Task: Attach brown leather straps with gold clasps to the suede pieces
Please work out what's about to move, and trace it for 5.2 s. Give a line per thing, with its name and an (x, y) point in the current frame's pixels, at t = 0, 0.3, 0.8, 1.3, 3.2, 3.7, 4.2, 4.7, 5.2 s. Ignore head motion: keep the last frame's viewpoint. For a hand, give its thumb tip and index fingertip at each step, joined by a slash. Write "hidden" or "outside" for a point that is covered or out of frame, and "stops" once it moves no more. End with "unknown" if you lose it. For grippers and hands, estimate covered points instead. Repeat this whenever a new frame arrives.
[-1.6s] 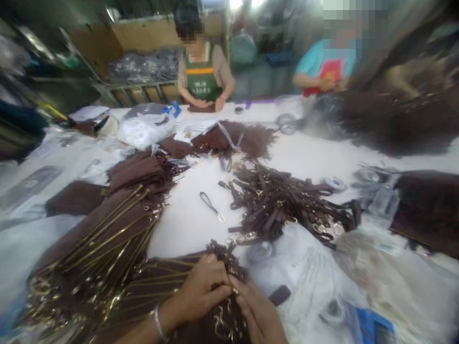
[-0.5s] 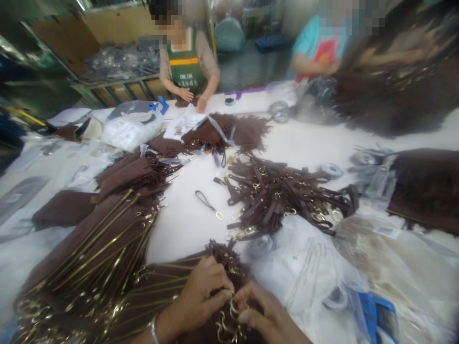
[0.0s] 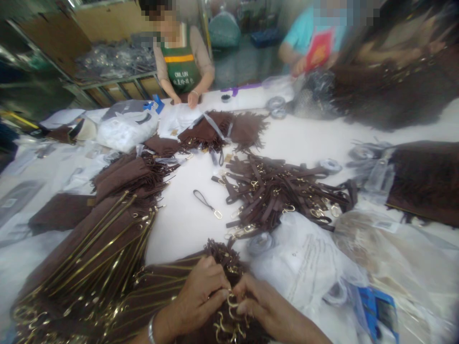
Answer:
brown leather strap with gold clasp: (238, 301) (239, 299) (243, 291) (237, 326) hidden hidden hidden hidden hidden
brown leather strap with gold clasp: (207, 204) (207, 204) (207, 204) (207, 204) (207, 204) (212, 195) (223, 259) (231, 293) (238, 287)
left hand: (228, 291)/(228, 299) (229, 291)/(229, 299) (229, 293)/(230, 298) (219, 301)/(219, 310) (220, 280)/(221, 286) (226, 281)/(224, 286) (219, 282)/(219, 284) (219, 284)/(220, 291) (219, 283)/(220, 290)
right hand: (240, 308)/(240, 305) (239, 306)/(237, 298) (244, 293)/(247, 297) (238, 317)/(238, 326) (223, 279)/(232, 283) (215, 212)/(216, 215) (223, 261)/(213, 259) (230, 299)/(234, 303) (232, 293)/(227, 291)

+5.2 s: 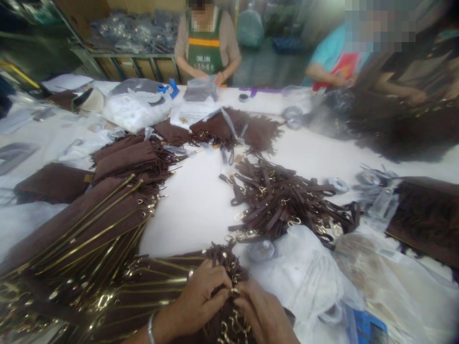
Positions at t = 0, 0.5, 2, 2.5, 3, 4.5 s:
brown leather strap with gold clasp: (247, 296) (241, 306) (246, 294) (250, 293) (250, 293) hidden
brown leather strap with gold clasp: hidden hidden hidden hidden (241, 226) (238, 298)
left hand: (228, 289)/(228, 296) (230, 289)/(229, 298) (229, 293)/(227, 300) (222, 294)/(215, 308) (225, 301)/(218, 311) (215, 306)/(225, 292)
right hand: (241, 301)/(233, 298) (239, 298)/(242, 307) (242, 302)/(240, 302) (241, 251)/(238, 256) (239, 229)/(239, 233) (232, 304)/(231, 307)

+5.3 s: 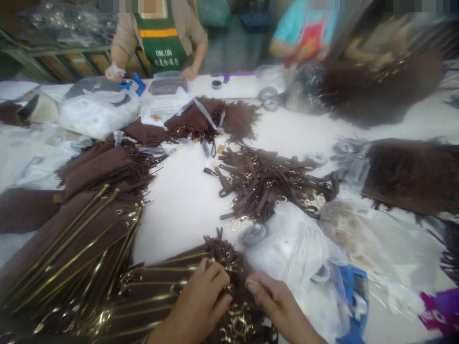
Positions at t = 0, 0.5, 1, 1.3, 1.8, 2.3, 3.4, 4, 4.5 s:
brown leather strap with gold clasp: (252, 287) (247, 300) (248, 285) (256, 290) (247, 308) (253, 307) (244, 311) stops
left hand: (226, 293)/(230, 292) (215, 293)/(219, 294) (230, 305)/(236, 279) (228, 302)/(240, 294) (233, 301)/(243, 300) (239, 297)/(242, 305) (239, 298)/(238, 304) (241, 297)/(237, 306) (237, 297)/(236, 307)
right hand: (253, 284)/(255, 299) (241, 301)/(241, 310) (241, 284)/(242, 295) (253, 296)/(250, 288) (249, 308)/(245, 310) (252, 313)/(252, 318) (241, 320)/(238, 313) (248, 314)/(245, 309) (247, 311)/(245, 309)

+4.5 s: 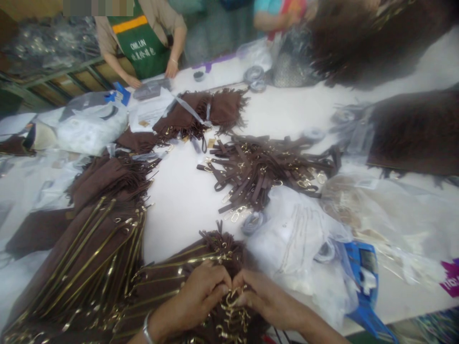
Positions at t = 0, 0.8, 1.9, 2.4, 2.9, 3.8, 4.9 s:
brown leather strap with gold clasp: hidden hidden (225, 207) (230, 209) (250, 246) (248, 278) (244, 281)
right hand: (239, 298)/(238, 296) (245, 268)/(243, 263) (229, 204)/(226, 206) (226, 202)/(225, 203) (225, 241)/(225, 245) (248, 269)/(246, 274) (244, 286)/(243, 284)

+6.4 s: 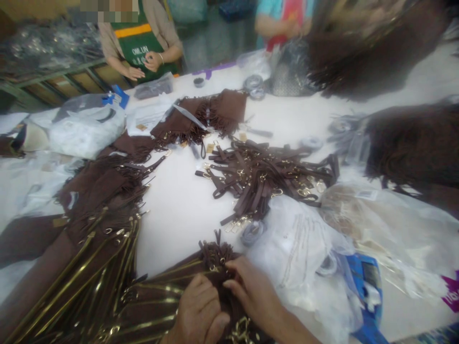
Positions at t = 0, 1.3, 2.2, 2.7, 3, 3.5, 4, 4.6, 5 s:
brown leather strap with gold clasp: hidden (227, 219) (253, 307) (263, 293) (243, 296) (241, 298) (239, 294) (237, 294) (239, 287)
left hand: (222, 312)/(219, 325) (224, 287)/(227, 292) (225, 287)/(228, 293) (227, 287)/(230, 293) (227, 287)/(230, 292) (228, 291)/(231, 294) (235, 305)/(230, 295) (227, 300)/(227, 295) (222, 291)/(226, 288)
right hand: (232, 283)/(228, 276) (229, 226)/(228, 227) (241, 306)/(237, 301) (243, 294)/(232, 292) (238, 289)/(239, 294) (233, 291)/(236, 292) (234, 286)/(235, 285) (231, 287)/(233, 283) (237, 281)/(239, 288)

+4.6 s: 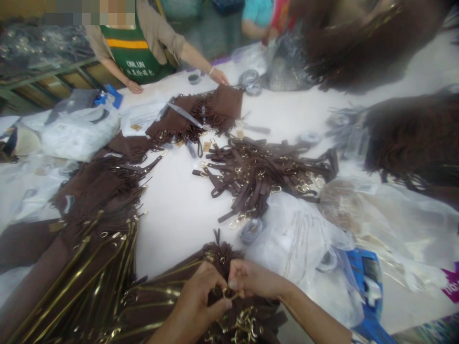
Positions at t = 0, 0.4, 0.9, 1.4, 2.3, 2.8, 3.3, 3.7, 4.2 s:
brown leather strap with gold clasp: (235, 294) (237, 287) (245, 297) (245, 297) hidden hidden hidden hidden hidden
brown leather strap with gold clasp: hidden hidden (241, 214) (239, 218) (245, 268) (247, 273) (242, 275) stops
left hand: (226, 300)/(226, 295) (221, 290)/(225, 288) (224, 296)/(223, 307) (214, 293)/(211, 301) (215, 282)/(221, 279) (216, 279)/(222, 277) (221, 291)/(222, 278) (222, 286)/(221, 281) (221, 287)/(220, 285)
right hand: (230, 287)/(232, 282) (236, 281)/(238, 287) (241, 221)/(238, 222) (237, 220)/(237, 222) (231, 269)/(223, 272) (230, 279)/(231, 281) (231, 283)/(232, 284) (230, 282)/(228, 276) (232, 282)/(229, 277)

